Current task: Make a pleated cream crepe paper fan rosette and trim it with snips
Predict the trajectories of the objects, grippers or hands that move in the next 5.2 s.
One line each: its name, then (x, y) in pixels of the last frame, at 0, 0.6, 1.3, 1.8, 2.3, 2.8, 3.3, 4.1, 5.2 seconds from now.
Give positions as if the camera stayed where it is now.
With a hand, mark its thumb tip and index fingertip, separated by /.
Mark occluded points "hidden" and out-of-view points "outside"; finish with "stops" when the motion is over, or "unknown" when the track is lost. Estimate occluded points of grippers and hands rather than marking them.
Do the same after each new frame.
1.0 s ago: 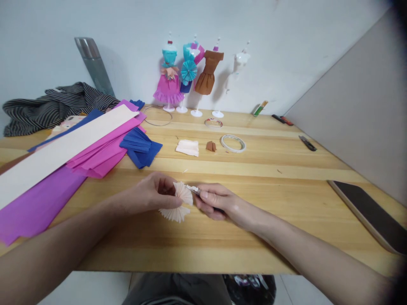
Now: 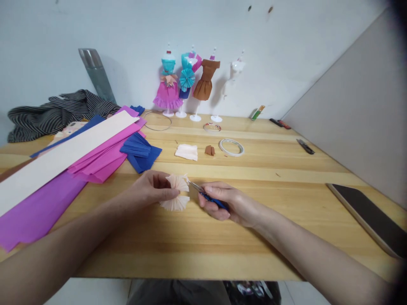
pleated cream crepe paper rosette: (176, 192) (179, 192) (184, 198) (188, 202) (188, 200) (187, 201) (187, 203) (184, 196) (180, 186)
blue-handled thread snips: (207, 197) (207, 187) (213, 181) (205, 188) (207, 187) (208, 187) (208, 187) (209, 185) (204, 194)
left hand: (183, 193)/(181, 195) (184, 193)/(183, 194) (189, 204)/(184, 204) (191, 211)/(184, 213) (191, 208)/(183, 207) (189, 206)/(184, 207) (189, 210)/(188, 207) (187, 199)/(184, 199) (184, 186)/(185, 189)
right hand: (202, 187)/(204, 204) (192, 197)/(198, 195) (196, 189)/(198, 181) (186, 201)/(192, 196) (190, 197)/(198, 197) (193, 196)/(201, 197) (193, 197)/(203, 200) (193, 191)/(202, 195) (200, 184)/(196, 200)

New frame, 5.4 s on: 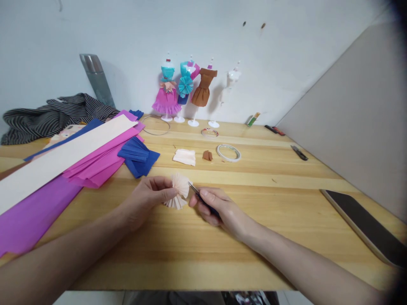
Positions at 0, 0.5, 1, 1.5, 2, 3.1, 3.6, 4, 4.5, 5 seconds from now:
pleated cream crepe paper rosette: (178, 191) (180, 194) (181, 195) (181, 195) (181, 195) (179, 194) (179, 189) (184, 197) (186, 199) (182, 195)
blue-handled thread snips: (202, 200) (202, 203) (202, 202) (201, 201) (201, 200) (200, 198) (202, 200) (212, 188) (213, 188) (212, 184)
left hand: (181, 191)/(182, 195) (183, 194)/(186, 198) (184, 195)/(186, 198) (185, 196)/(181, 200) (185, 197)/(182, 200) (183, 194)/(179, 196) (181, 192)/(181, 192) (186, 201)/(182, 200) (187, 204)/(181, 202) (182, 196)/(181, 198)
right hand: (198, 189)/(193, 206) (197, 190)/(192, 205) (196, 190)/(194, 206) (196, 190)/(197, 207) (197, 190)/(197, 208) (197, 191)/(204, 210) (202, 189)/(200, 206) (196, 196)/(196, 198) (197, 194)/(204, 204) (202, 195)/(206, 193)

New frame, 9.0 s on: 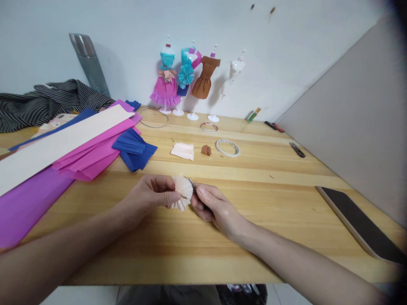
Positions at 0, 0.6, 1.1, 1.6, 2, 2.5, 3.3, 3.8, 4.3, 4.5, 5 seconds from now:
blue-handled thread snips: (200, 197) (200, 197) (199, 196) (198, 194) (200, 194) (198, 193) (197, 192) (204, 189) (198, 192) stops
left hand: (183, 196)/(182, 198) (183, 195)/(182, 197) (184, 197)/(183, 198) (184, 197)/(182, 197) (184, 196)/(179, 199) (183, 196)/(179, 197) (182, 197)/(179, 199) (181, 194)/(179, 196) (182, 199)/(177, 201) (181, 200)/(174, 202) (181, 203)/(178, 203)
right hand: (196, 185)/(196, 205) (197, 185)/(196, 206) (196, 185)/(197, 204) (195, 186)/(200, 207) (198, 185)/(199, 204) (194, 187)/(196, 206) (194, 187)/(204, 206) (200, 177)/(199, 196) (195, 188)/(197, 206) stops

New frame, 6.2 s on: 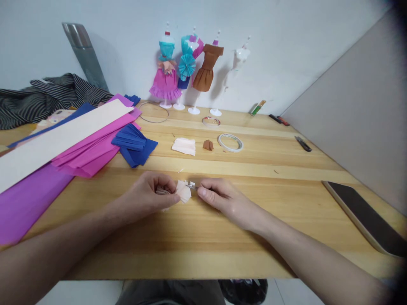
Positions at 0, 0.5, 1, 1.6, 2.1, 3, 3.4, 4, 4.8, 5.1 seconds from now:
right hand: (195, 188)/(212, 202) (193, 190)/(211, 203) (194, 188)/(213, 203) (197, 184)/(210, 200) (201, 184)/(202, 201) (195, 187)/(207, 202) (194, 190)/(213, 203) (194, 193)/(209, 206) (194, 193)/(211, 206) (195, 192)/(213, 206)

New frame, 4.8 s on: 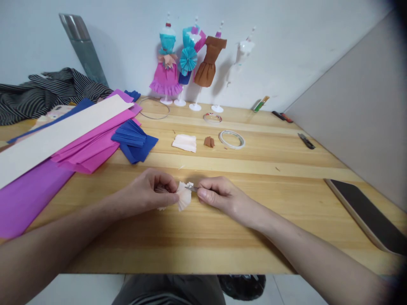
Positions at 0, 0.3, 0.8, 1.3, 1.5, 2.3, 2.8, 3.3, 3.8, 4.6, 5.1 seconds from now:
pleated cream crepe paper rosette: (182, 197) (182, 197) (182, 196) (181, 190) (181, 190) (182, 187) (159, 164) (160, 167) (161, 168) (170, 185) (180, 188)
blue-handled thread snips: (198, 190) (198, 189) (200, 185) (200, 184) (199, 186) (201, 186) (205, 171) (198, 185) (204, 187) (207, 185) (217, 169)
thin cream paper scrap: hidden hidden hidden hidden hidden hidden (188, 164) (185, 172) (186, 174) (186, 171) (186, 171)
left hand: (180, 201)/(175, 201) (179, 202)/(174, 200) (179, 200)/(175, 201) (181, 196)/(176, 195) (182, 196)/(177, 197) (181, 193)/(175, 194) (164, 161)/(162, 169) (167, 162)/(165, 169) (166, 163)/(165, 168) (178, 178)/(184, 179) (184, 189)/(179, 191)
right hand: (194, 190)/(212, 202) (195, 188)/(213, 202) (199, 184)/(210, 201) (199, 183)/(205, 200) (197, 185)/(206, 202) (198, 187)/(209, 200) (198, 178)/(199, 170) (199, 188)/(184, 179) (201, 191)/(190, 173) (205, 190)/(207, 186) (201, 180)/(197, 172)

